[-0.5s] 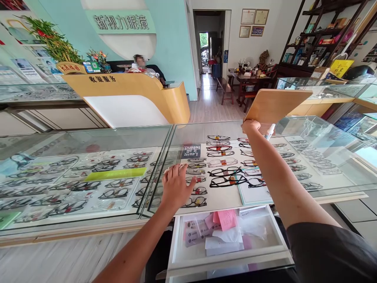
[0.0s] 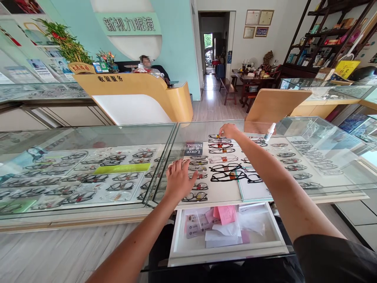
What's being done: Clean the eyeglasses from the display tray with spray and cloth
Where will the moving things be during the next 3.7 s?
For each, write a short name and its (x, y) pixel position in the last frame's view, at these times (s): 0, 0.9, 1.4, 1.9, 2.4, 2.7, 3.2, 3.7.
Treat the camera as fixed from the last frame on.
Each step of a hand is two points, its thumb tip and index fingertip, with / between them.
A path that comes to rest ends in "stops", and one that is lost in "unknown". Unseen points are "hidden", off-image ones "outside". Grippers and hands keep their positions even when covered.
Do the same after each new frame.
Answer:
bunch of dark eyeglasses with red and orange tags: (196, 193) (196, 193) (196, 193) (198, 193) (199, 191) (200, 190) (214, 225) (208, 196)
left hand: (195, 170)/(189, 160) (188, 171)/(183, 164) (195, 226)/(194, 235) (194, 202)/(198, 195) unknown
right hand: (219, 136)/(220, 132) (250, 183)/(249, 186) (295, 173)/(296, 175) (300, 168)/(301, 172) (299, 162)/(297, 166) (290, 166)/(290, 169) (295, 167)/(295, 170) (297, 166)/(295, 167)

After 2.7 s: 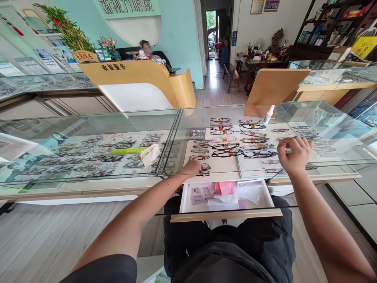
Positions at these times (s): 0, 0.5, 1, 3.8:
bunch of dark eyeglasses with red and orange tags: (202, 169) (213, 193) (208, 166) (194, 153)
dark eyeglasses with red tag: (200, 157) (200, 157) hidden (205, 164)
left hand: (203, 171)/(200, 171) (210, 202)/(208, 198) (205, 173)/(202, 172) (210, 166)/(210, 163)
right hand: (282, 143)/(282, 146) (287, 144)/(287, 147) (289, 143)/(288, 145) (288, 149)/(287, 151)

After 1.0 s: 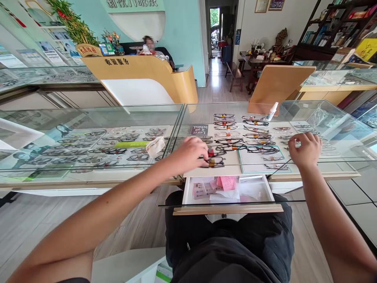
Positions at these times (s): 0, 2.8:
bunch of dark eyeglasses with red and orange tags: (212, 159) (198, 147)
left hand: (209, 165)/(207, 164) (213, 161)/(212, 159)

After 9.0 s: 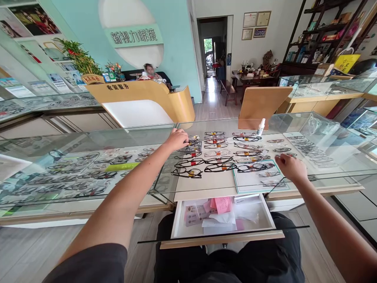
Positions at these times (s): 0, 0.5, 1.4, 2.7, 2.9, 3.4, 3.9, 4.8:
left hand: (188, 143)/(186, 144) (191, 144)/(189, 144) (281, 229)/(276, 202) (283, 214)/(286, 212) (282, 213)/(281, 211) (289, 200)/(277, 203) (297, 209)/(276, 198) (312, 232)/(283, 208)
right hand: (276, 158)/(280, 166) (277, 158)/(282, 166) (289, 121)/(290, 131) (284, 130)/(284, 139) (277, 131)/(274, 138) (275, 134)/(272, 139) (275, 136)/(272, 141) (257, 167)/(253, 164)

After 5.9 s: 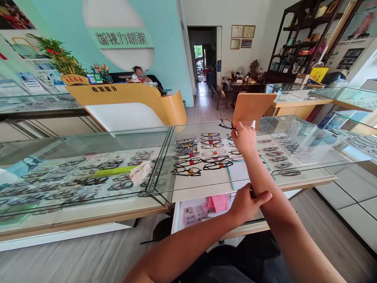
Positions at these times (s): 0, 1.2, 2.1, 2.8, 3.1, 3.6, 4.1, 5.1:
black eyeglasses with white tag: (229, 126) (235, 125) (212, 155) (219, 159) (214, 154) (217, 155) (220, 148) (273, 121)
left hand: (274, 194)/(259, 190) (254, 188)/(241, 191) (212, 158)/(209, 158) (220, 163)/(216, 162) (214, 158)/(211, 158) (193, 146)/(196, 146) (211, 156)/(214, 150) (258, 126)/(251, 122)
right hand: (234, 130)/(233, 127) (240, 131)/(239, 129) (221, 157)/(211, 158) (223, 157)/(221, 161) (216, 155)/(217, 157) (219, 155)/(221, 156) (223, 148)/(220, 148) (264, 126)/(263, 128)

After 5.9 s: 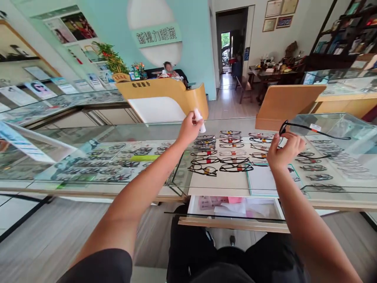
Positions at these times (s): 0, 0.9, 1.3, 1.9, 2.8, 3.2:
white cleaning cloth: hidden (164, 161) (157, 151) (197, 158) (163, 167) (163, 167)
small white spray bottle: (200, 121) (182, 145) (182, 145) (182, 145) (181, 141) hidden
black eyeglasses with white tag: (290, 130) (291, 141) (287, 141) (281, 141) (279, 144) (280, 141)
left hand: (202, 121)/(202, 116) (173, 154)/(168, 152) (161, 134)/(161, 138) (202, 139)/(201, 145) (188, 143)/(177, 140) unknown
right hand: (277, 136)/(280, 137) (278, 148)/(280, 148) (277, 148)/(277, 149) (272, 149)/(273, 151) (271, 150)/(272, 152) (272, 147)/(272, 149)

